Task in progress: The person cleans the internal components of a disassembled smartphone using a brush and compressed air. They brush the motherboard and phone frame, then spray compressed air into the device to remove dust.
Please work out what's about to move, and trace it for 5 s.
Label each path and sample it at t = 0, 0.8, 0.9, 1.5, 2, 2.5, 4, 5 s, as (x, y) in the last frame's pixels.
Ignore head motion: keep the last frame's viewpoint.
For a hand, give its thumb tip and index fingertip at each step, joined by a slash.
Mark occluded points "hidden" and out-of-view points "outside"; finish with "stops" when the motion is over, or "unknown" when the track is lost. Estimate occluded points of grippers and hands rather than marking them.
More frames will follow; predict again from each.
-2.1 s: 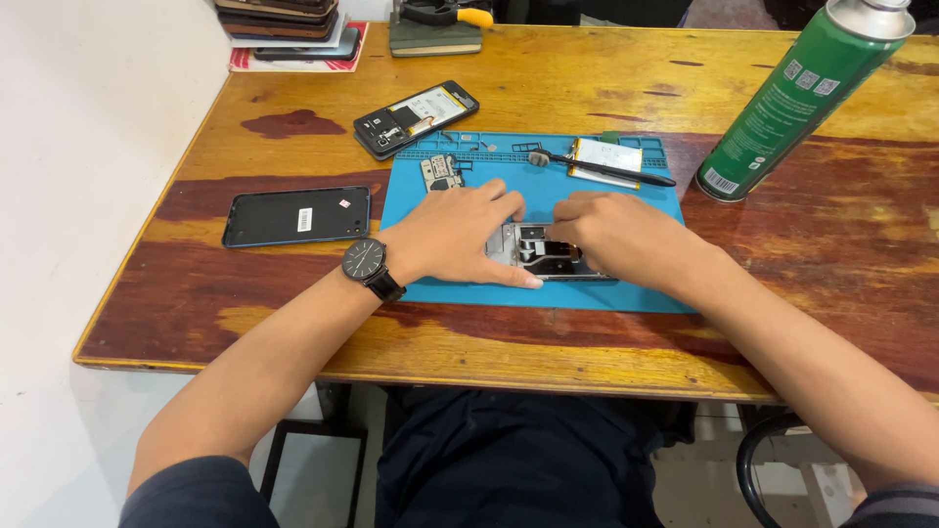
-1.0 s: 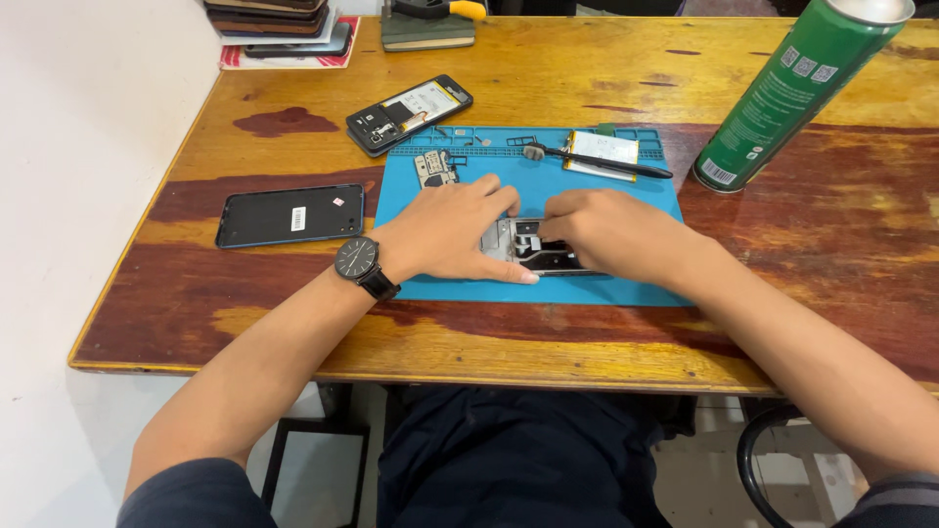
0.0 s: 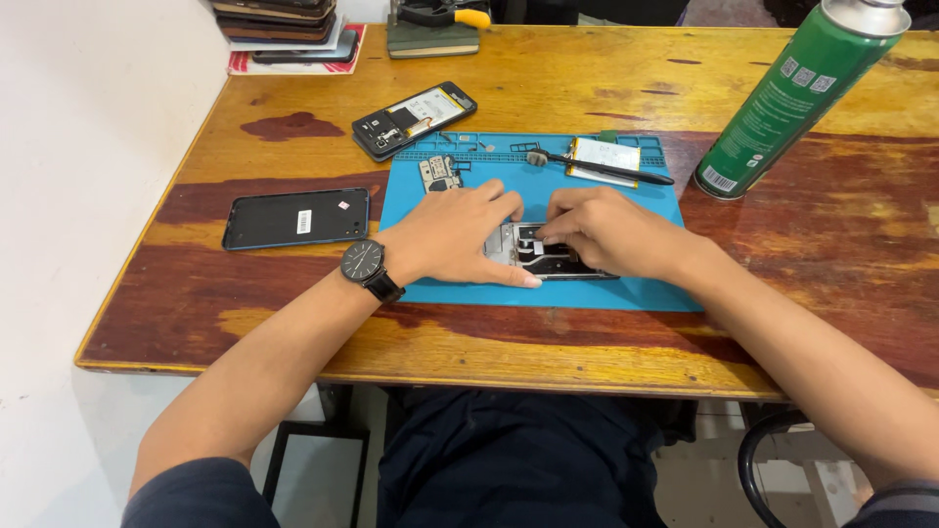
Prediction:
green spray can: (788, 97) (788, 97) (788, 97) (788, 97) (788, 97) (788, 97) (765, 106) (683, 154)
left hand: (530, 290)/(509, 221) (533, 288)/(532, 232) (531, 289)/(528, 237) (531, 288)/(519, 239) (531, 288)/(520, 235) (533, 287)/(515, 232) (518, 289)/(499, 236) (521, 288)/(502, 237)
right hand: (557, 243)/(538, 238) (571, 212)/(552, 199) (571, 220)/(551, 211) (561, 234)/(545, 227) (552, 231)/(545, 225) (552, 235)/(544, 226) (870, 8)/(814, 43) (615, 143)/(635, 128)

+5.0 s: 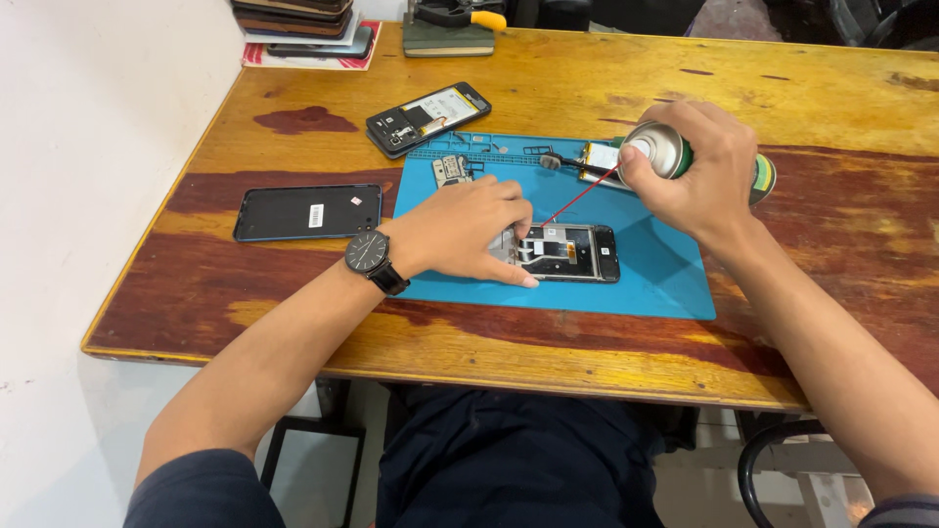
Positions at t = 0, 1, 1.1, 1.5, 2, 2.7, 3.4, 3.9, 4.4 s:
green spray can: (697, 161) (699, 162) (707, 156) (787, 121) (810, 115) (833, 117) stops
black cleaning brush: (605, 173) (605, 173) (605, 173) (605, 173) (605, 173) (603, 175) (578, 230) (587, 239) (605, 235)
left hand: (528, 290)/(510, 238) (528, 290)/(508, 238) (527, 290)/(509, 237) (525, 290)/(508, 238) (524, 290)/(511, 224) (525, 293)/(532, 182) (524, 303)/(528, 199) (527, 302)/(531, 206) (523, 300)/(523, 234)
right hand: (627, 149)/(648, 134) (635, 147)/(652, 130) (647, 131)/(665, 119) (901, 35)/(843, 59) (933, 34)/(867, 36) (614, 184)/(610, 168) (592, 232)/(608, 231) (594, 242)/(630, 242) (609, 234)/(647, 238)

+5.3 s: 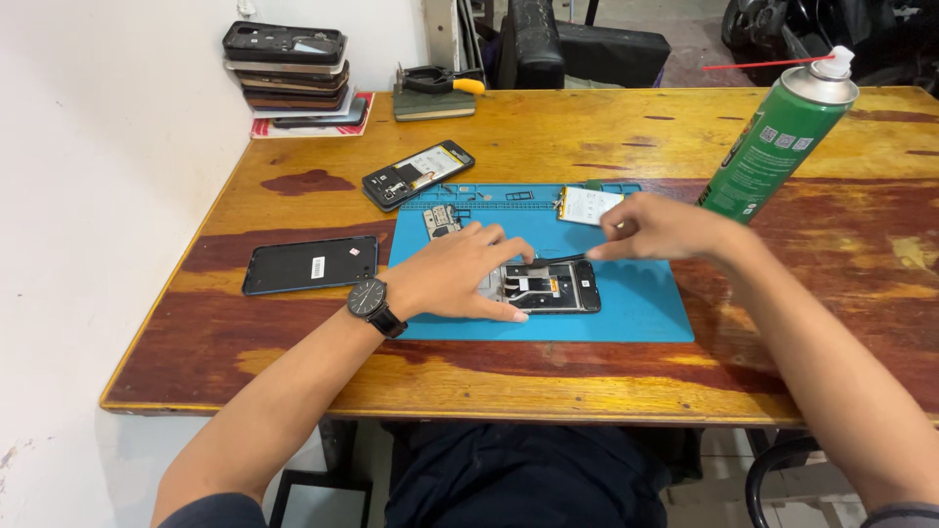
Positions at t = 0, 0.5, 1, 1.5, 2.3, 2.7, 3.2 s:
black cleaning brush: (584, 257) (591, 253) (594, 251) (596, 248) (576, 260) (556, 262) (548, 268)
right hand: (593, 258)/(635, 257) (600, 256)/(643, 254) (601, 255)/(643, 252) (605, 254)/(646, 251) (583, 267)/(627, 259) (563, 269)/(608, 261) (554, 260)/(590, 267)

